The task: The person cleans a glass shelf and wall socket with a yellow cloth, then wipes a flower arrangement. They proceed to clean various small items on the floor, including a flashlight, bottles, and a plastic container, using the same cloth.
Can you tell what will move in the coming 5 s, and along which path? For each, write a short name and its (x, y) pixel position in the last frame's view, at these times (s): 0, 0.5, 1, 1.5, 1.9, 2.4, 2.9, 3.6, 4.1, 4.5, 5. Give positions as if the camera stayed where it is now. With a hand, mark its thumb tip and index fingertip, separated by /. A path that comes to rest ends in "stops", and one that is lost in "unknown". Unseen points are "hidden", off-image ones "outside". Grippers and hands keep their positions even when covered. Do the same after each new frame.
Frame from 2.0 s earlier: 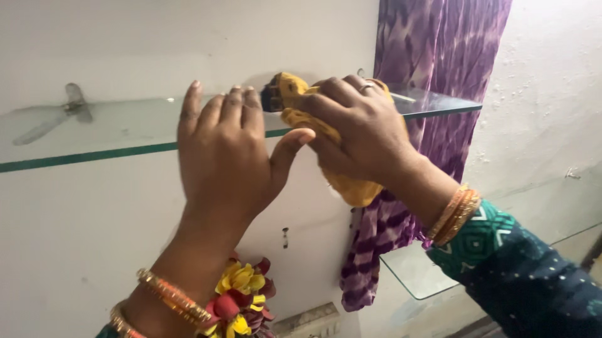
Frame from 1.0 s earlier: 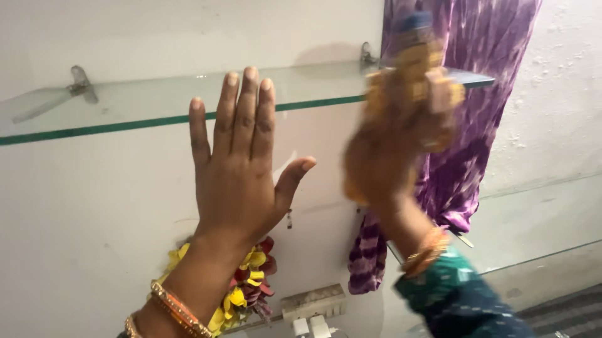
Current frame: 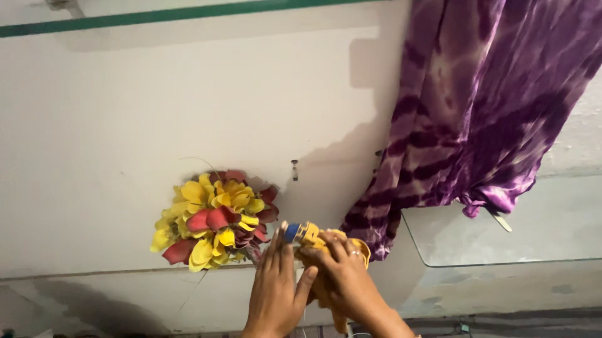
yellow cloth: (322, 253) (319, 262) (321, 289) (330, 252) (332, 245) (291, 248) (323, 251) (308, 249) (279, 254) (302, 256) (360, 231)
left hand: (313, 269)/(288, 235) (336, 321)/(313, 278) (326, 312)/(323, 287) (313, 276)/(305, 246) (308, 269)/(301, 240) (288, 271)/(263, 241) (286, 270)/(270, 241) (274, 279)/(256, 246) (269, 280)/(254, 253) (284, 272)/(277, 245) (295, 271)/(283, 246)
right hand: (314, 277)/(306, 248) (323, 273)/(317, 251) (324, 300)/(320, 276) (336, 259)/(331, 235) (338, 239)/(338, 224) (278, 258)/(272, 246) (320, 242)/(329, 228) (305, 246)/(311, 224) (273, 267)/(265, 250) (307, 261)/(302, 241) (367, 248)/(366, 244)

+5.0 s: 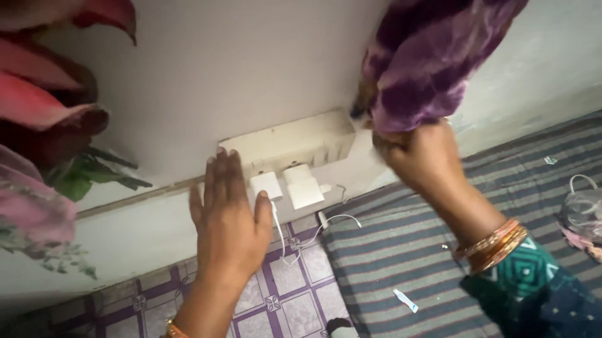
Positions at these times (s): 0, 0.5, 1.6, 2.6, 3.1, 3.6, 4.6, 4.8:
yellow cloth: (369, 108) (274, 148) (220, 170) (306, 134) (344, 134) (282, 166) (325, 158) (331, 159)
left hand: (264, 195)/(230, 154) (203, 196)/(175, 173) (207, 217)/(179, 187) (267, 191)/(238, 165) (257, 189)/(236, 164) (198, 194)/(194, 168) (313, 187)/(278, 156) (321, 187)/(284, 157)
right hand: (382, 135)/(379, 128) (226, 174)/(211, 145) (232, 201)/(212, 171) (280, 176)/(275, 140) (345, 115)/(344, 99) (238, 195)/(217, 164) (327, 162)/(320, 123) (332, 147)/(339, 115)

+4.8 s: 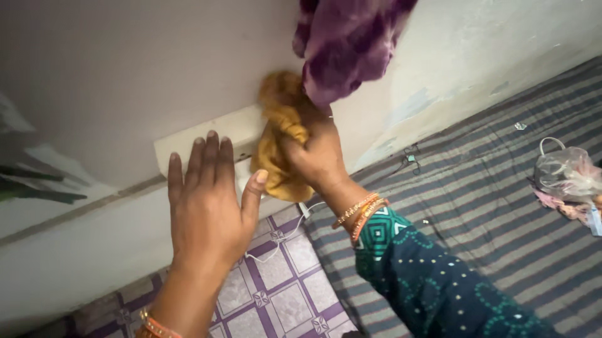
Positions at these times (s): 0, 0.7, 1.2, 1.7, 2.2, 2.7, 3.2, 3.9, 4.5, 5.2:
yellow cloth: (280, 141) (321, 152) (236, 133) (207, 149) (215, 168) (271, 129) (318, 156) (239, 164) hidden outside
left hand: (263, 173)/(223, 141) (251, 163)/(216, 142) (163, 148)/(156, 132) (110, 181)/(132, 168) (179, 149)/(150, 123) (280, 148)/(237, 121) (302, 188)/(265, 127) (212, 218)/(111, 86) outside outside
right hand: (281, 128)/(285, 91) (330, 118)/(320, 122) (218, 163)/(186, 127) (147, 189)/(149, 173) (203, 165)/(165, 129) (275, 150)/(263, 115) (326, 175)/(312, 135) (151, 247)/(126, 47) unknown

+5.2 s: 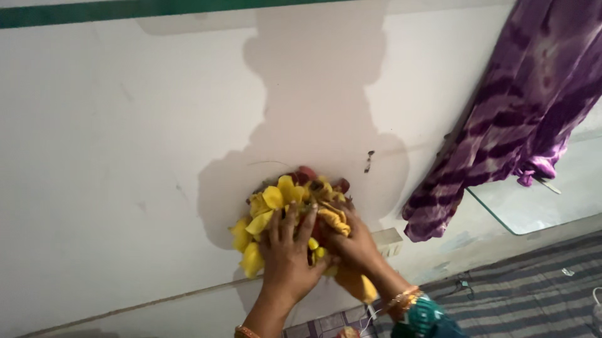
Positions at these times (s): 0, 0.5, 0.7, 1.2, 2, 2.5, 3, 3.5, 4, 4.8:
yellow cloth: (339, 235) (366, 240) (331, 216) (285, 246) (262, 250) (276, 279) (296, 227) (359, 202) (307, 246) (289, 300)
left hand: (331, 259)/(314, 206) (309, 251)/(302, 220) (305, 255)/(298, 217) (258, 243)/(250, 231) (217, 260)/(226, 255) (225, 256)/(234, 247) (291, 250)/(267, 229) (277, 253)/(265, 231) (250, 274)/(246, 254) (227, 294)/(226, 284)
right hand: (328, 228)/(328, 204) (362, 236)/(369, 216) (322, 223)/(322, 194) (298, 252)/(268, 224) (292, 269)/(263, 251) (283, 288)/(261, 269) (307, 213)/(300, 195) (361, 212)/(357, 188) (312, 286)/(297, 272) (268, 335)/(249, 326)

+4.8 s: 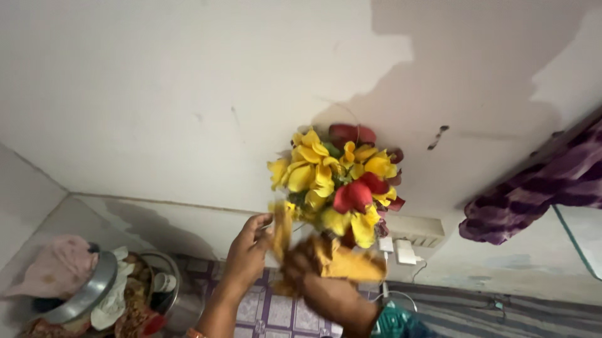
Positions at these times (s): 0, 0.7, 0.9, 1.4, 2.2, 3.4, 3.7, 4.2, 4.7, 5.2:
yellow cloth: (325, 258) (279, 196) (284, 254) (321, 176) (321, 209) (379, 268) (431, 302) outside outside outside
left hand: (270, 229)/(271, 220) (252, 211)/(263, 205) (239, 210)/(260, 205) (258, 205)/(274, 201) (279, 204)/(295, 196) (366, 284)/(355, 227) (393, 299)/(373, 241) outside/(477, 336) outside outside
right hand: (296, 280)/(281, 265) (297, 222)/(282, 191) (285, 258)/(255, 227) (335, 162)/(343, 136) (327, 199)/(334, 167) (372, 276)/(383, 241) (452, 310)/(466, 257) outside outside outside

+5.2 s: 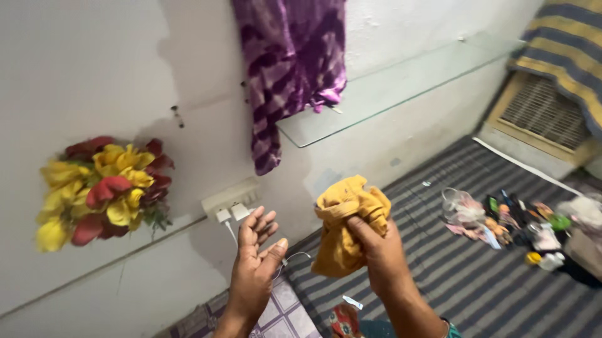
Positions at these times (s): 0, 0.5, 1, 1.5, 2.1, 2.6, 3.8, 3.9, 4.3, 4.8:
yellow cloth: (348, 221) (321, 262) (324, 273) (432, 255) (567, 207) (548, 148) (590, 103) (591, 103) (601, 83) (586, 71)
left hand: (282, 243)/(262, 209) (281, 263)/(263, 221) (299, 268)/(291, 225) (420, 252)/(402, 213) (538, 212)/(523, 181) (520, 147)/(512, 123) (560, 110)/(547, 94) (560, 110)/(546, 93) (563, 89)/(547, 76) (555, 81)/(540, 69)
right hand: (352, 218)/(349, 203) (317, 268)/(331, 243) (317, 285)/(335, 252) (428, 265)/(442, 239) (566, 212)/(587, 199) (545, 155)/(567, 142) (588, 109)/outside (589, 108)/outside (600, 88)/outside (585, 75)/(595, 63)

